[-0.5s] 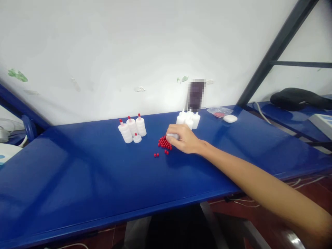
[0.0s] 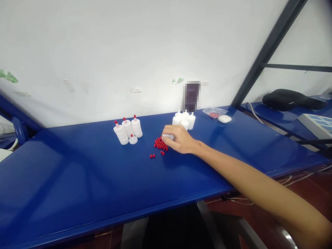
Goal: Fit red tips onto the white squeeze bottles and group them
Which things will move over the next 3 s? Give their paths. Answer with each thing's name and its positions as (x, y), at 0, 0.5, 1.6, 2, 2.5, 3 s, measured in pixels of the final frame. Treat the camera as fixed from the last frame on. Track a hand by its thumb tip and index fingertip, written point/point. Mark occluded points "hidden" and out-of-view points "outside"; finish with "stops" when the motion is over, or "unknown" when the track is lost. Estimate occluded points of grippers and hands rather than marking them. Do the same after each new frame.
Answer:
white nozzle cap: (168, 138) (167, 139) (160, 150) (160, 151) (127, 127) (128, 129)
right hand: (164, 138)/(170, 143) (162, 141)/(168, 145) (154, 154)/(162, 157) (155, 154)/(162, 158) (155, 137)/(163, 135) (167, 130)/(163, 129)

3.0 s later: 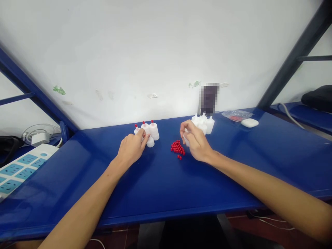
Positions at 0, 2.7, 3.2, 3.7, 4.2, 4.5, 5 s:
white nozzle cap: (146, 131) (150, 138) stops
white nozzle cap: (186, 137) (187, 143) (189, 137) (185, 136) (188, 139) (186, 146) (182, 151)
right hand: (185, 133)/(181, 133) (180, 144)/(182, 148) (189, 139)/(192, 144) (181, 138)/(179, 139) (185, 142)/(186, 144) (184, 150)/(185, 151) (175, 156)/(184, 157)

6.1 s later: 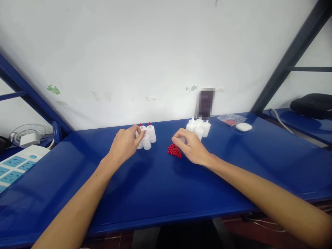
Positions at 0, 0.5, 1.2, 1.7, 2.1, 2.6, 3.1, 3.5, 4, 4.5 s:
white nozzle cap: (143, 131) (146, 138) (146, 138) hidden hidden hidden hidden hidden hidden hidden
white nozzle cap: (182, 140) hidden hidden (158, 135) (143, 131) (144, 135) stops
white nozzle cap: hidden (198, 131) (198, 131) (198, 131) (198, 130) (190, 136) (179, 141) (182, 141) (186, 139) (179, 148)
left hand: (145, 131)/(140, 137) (173, 154)/(174, 152) (173, 158)/(176, 155) (153, 135)/(153, 136) (141, 127)/(140, 126) (159, 145)/(160, 147) (168, 155)/(172, 152) (168, 156)/(172, 153) (169, 157)/(170, 157) (168, 154)/(170, 153)
right hand: (174, 138)/(176, 144) (170, 152)/(178, 159) (174, 155)/(181, 161) (173, 144)/(171, 143) (195, 122)/(198, 121) (191, 131)/(193, 133) (175, 134)/(176, 138) (174, 137)/(178, 137) (174, 137)/(180, 143) (172, 151)/(176, 151)

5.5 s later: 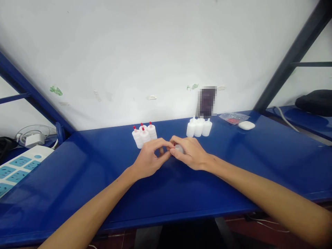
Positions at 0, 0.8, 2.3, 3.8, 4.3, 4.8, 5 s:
white nozzle cap: (178, 149) (178, 151) (158, 148) (155, 145) stops
white nozzle cap: hidden hidden (192, 136) (180, 135) (178, 147) (177, 150) (173, 146)
left hand: (171, 151)/(174, 150) (172, 152)/(175, 151) (156, 142)/(158, 141) (174, 163)/(174, 163) (171, 150)/(174, 150) (173, 152)/(177, 151) (174, 154)/(178, 154)
right hand: (170, 149)/(175, 150) (173, 151)/(182, 159) (179, 136)/(184, 138) (180, 138)/(176, 141) (172, 150)/(177, 155) (171, 151)/(178, 158) (175, 153)/(181, 158)

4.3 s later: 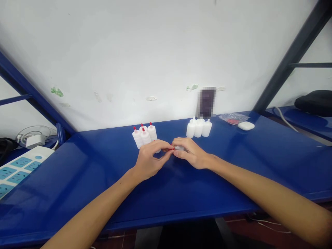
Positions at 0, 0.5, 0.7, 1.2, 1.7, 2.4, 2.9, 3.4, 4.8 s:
white nozzle cap: (178, 147) (177, 150) (173, 146) (163, 138) (155, 144) (156, 145) (156, 145) (156, 145) hidden
white nozzle cap: hidden hidden hidden hidden hidden hidden (168, 141) (154, 140) (154, 141)
white nozzle cap: hidden hidden hidden hidden hidden hidden hidden (182, 136) (174, 143)
left hand: (171, 151)/(174, 150) (173, 153)/(178, 152) (174, 155)/(178, 154) (159, 137)/(159, 135) (153, 139)/(155, 136) (174, 159)/(178, 157) (163, 142)/(162, 140) (155, 138)/(156, 133) (168, 149)/(169, 147)
right hand: (172, 151)/(177, 155) (171, 151)/(178, 158) (175, 154)/(181, 159) (174, 139)/(174, 145) (181, 138)/(178, 145) (172, 156)/(174, 160) (174, 143)/(172, 144) (181, 137)/(172, 136) (171, 150)/(163, 141)

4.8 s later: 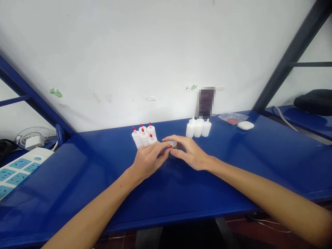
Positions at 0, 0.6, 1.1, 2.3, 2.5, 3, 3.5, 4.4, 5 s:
white nozzle cap: (173, 143) (171, 146) (154, 134) (150, 138) stops
stack of white nozzle caps: (190, 129) (190, 129) (190, 130) (182, 136) (185, 138) (192, 135) (186, 139) (183, 137) (182, 138)
small red tip: (171, 147) hidden hidden (147, 134) (149, 131) stops
left hand: (167, 149)/(169, 148) (168, 153)/(170, 150) (151, 132)/(149, 133) (151, 136)/(148, 134) (159, 154)/(151, 161) (163, 157)/(159, 162) (168, 155)/(173, 149) (167, 155)/(172, 152) (170, 156)/(174, 150)
right hand: (170, 150)/(163, 141) (169, 152)/(161, 145) (191, 125)/(191, 115) (180, 129)/(177, 130) (181, 128)/(180, 133) (182, 134)/(186, 139) (184, 136)/(181, 135) (181, 137)/(178, 138) (180, 137)/(178, 140)

